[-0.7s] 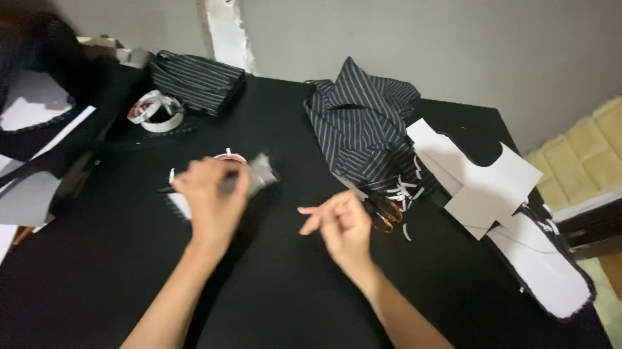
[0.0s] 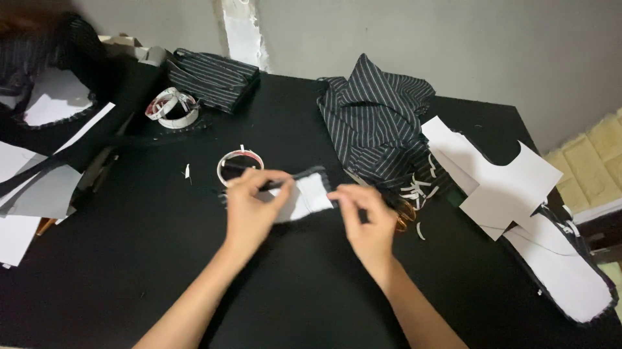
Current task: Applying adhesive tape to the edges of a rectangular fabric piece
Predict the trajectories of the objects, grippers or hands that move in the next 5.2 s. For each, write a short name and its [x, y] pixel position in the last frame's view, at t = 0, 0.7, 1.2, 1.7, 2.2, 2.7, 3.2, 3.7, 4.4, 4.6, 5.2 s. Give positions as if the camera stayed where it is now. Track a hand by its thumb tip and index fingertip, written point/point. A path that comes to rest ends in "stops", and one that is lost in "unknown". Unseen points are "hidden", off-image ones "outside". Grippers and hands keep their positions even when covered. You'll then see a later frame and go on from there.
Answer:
rectangular pinstriped fabric piece with white backing: [284, 199] [303, 213] [305, 211] [297, 199] [300, 201] [306, 206] [272, 201] [271, 201] [304, 231] stops
left hand: [291, 185]/[290, 180] [312, 202]/[309, 194] [315, 202]/[313, 194] [319, 208]/[320, 211] [314, 204]/[315, 202] [311, 201]/[315, 203] [288, 187]/[291, 187] [278, 181]/[281, 186] [310, 206]/[312, 207] [310, 205]/[312, 206] [312, 212]/[313, 212]
right hand: [342, 193]/[339, 192] [321, 206]/[319, 200] [321, 205]/[319, 200] [327, 204]/[322, 204] [327, 204]/[326, 216] [337, 193]/[325, 194] [453, 166]/[447, 168] [477, 172]/[481, 166] [325, 203]/[324, 202] stops

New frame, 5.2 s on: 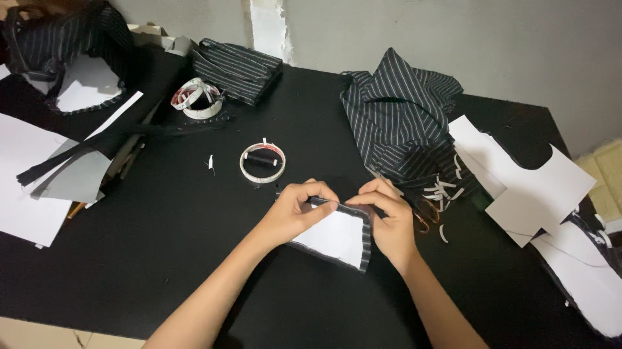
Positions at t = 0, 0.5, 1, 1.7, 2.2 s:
right hand: [353, 201]/[347, 204] [350, 207]/[347, 213] [348, 208]/[346, 211] [346, 210]/[344, 214] [345, 213]/[347, 210]

